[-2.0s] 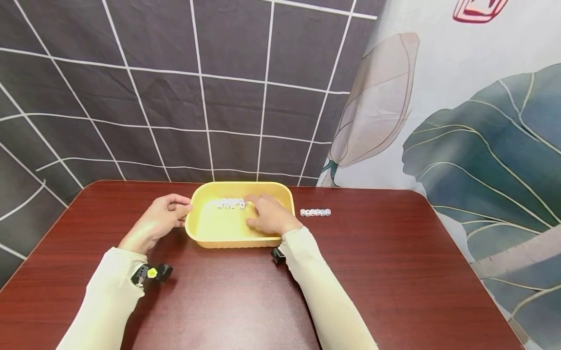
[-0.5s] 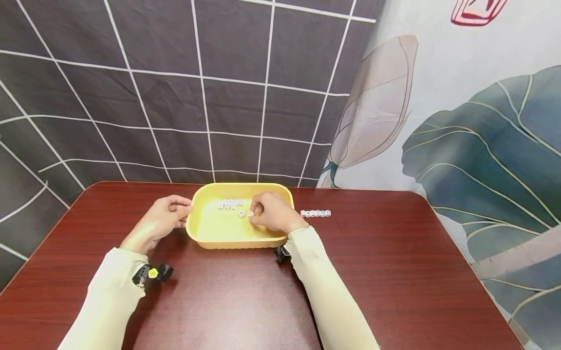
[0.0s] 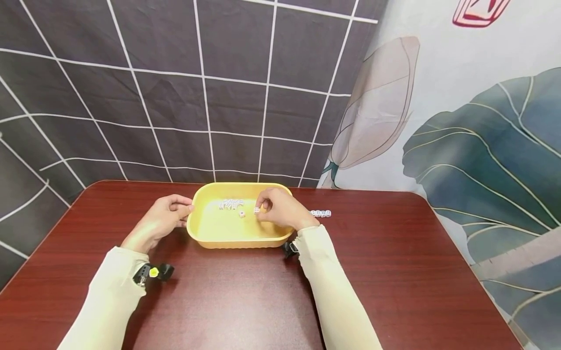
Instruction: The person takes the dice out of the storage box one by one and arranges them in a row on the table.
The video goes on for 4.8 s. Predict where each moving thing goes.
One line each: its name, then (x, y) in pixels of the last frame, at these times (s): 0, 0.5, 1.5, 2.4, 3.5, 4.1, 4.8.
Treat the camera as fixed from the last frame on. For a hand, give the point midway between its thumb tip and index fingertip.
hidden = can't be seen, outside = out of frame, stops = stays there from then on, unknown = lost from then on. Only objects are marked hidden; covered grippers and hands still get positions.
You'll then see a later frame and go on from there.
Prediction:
white die: (256, 210) (264, 208) (285, 202) (306, 200) (334, 204) (335, 211) (335, 213)
right hand: (263, 214) (270, 211) (291, 206) (310, 204) (339, 208) (341, 215) (339, 207)

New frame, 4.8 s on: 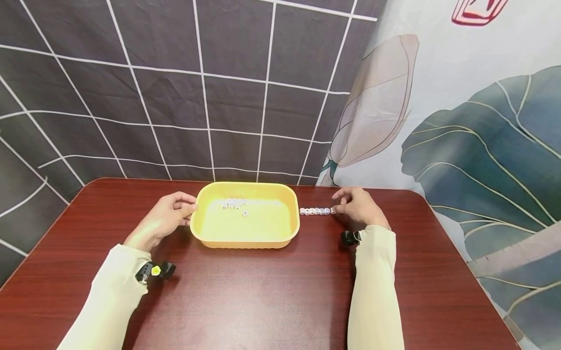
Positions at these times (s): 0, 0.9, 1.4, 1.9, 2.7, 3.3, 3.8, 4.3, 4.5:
right hand: (338, 205) (309, 195) (292, 192) (273, 193) (253, 208) (250, 214) stops

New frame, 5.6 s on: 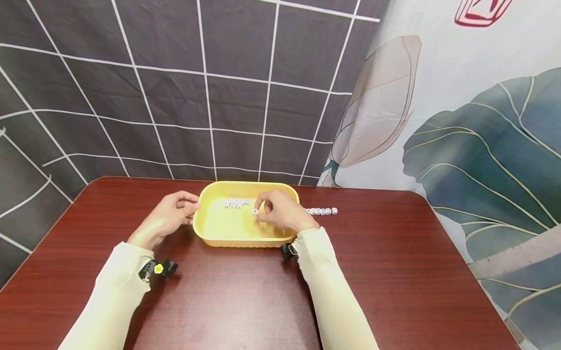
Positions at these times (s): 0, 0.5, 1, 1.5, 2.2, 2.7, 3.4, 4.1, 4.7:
white die: (255, 211) (263, 204) (274, 199) (285, 197) (304, 193) (320, 193) (337, 197) (342, 207) (338, 209)
right hand: (260, 216) (268, 210) (279, 204) (290, 201) (309, 197) (325, 197) (342, 200) (347, 210) (345, 212)

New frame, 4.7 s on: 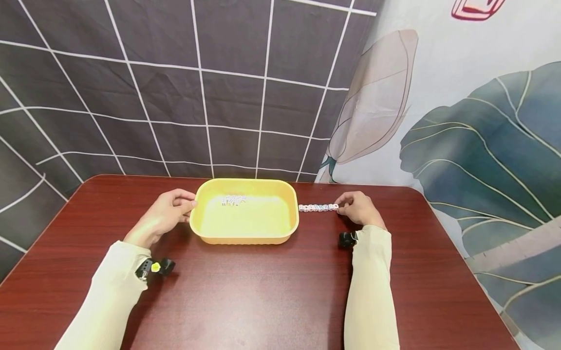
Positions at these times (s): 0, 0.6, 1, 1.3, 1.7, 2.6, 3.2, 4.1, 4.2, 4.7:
white die: (244, 199) (244, 199) (244, 199) (244, 199) (244, 199) (244, 199) (244, 199) (249, 211) (250, 212) (254, 212)
right hand: (342, 209) (341, 203) (330, 192) (314, 187) (300, 186) (264, 196) (249, 204) (254, 216) stops

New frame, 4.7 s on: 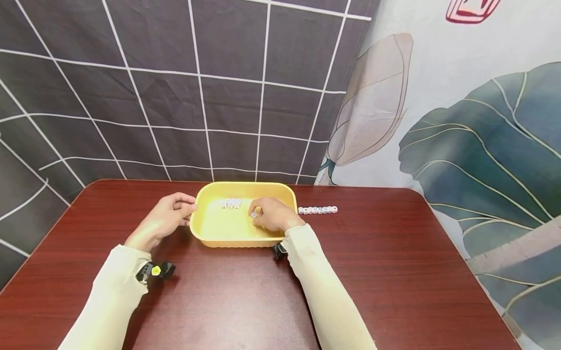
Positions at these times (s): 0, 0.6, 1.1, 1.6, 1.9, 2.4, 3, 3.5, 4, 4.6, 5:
white die: (253, 215) (255, 219) (255, 213) (261, 208) (266, 202) (278, 198) (297, 193) (313, 193) (329, 193) (342, 199) (343, 204)
right hand: (256, 220) (260, 222) (260, 217) (267, 211) (272, 207) (286, 202) (303, 198) (318, 196) (336, 197) (349, 203) (349, 207)

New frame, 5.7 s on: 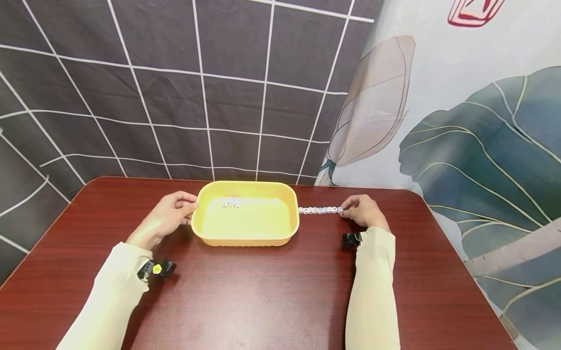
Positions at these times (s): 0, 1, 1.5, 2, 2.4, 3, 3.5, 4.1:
right hand: (347, 213) (335, 199) (318, 195) (297, 194) (277, 197) (255, 204) (244, 205) (240, 210)

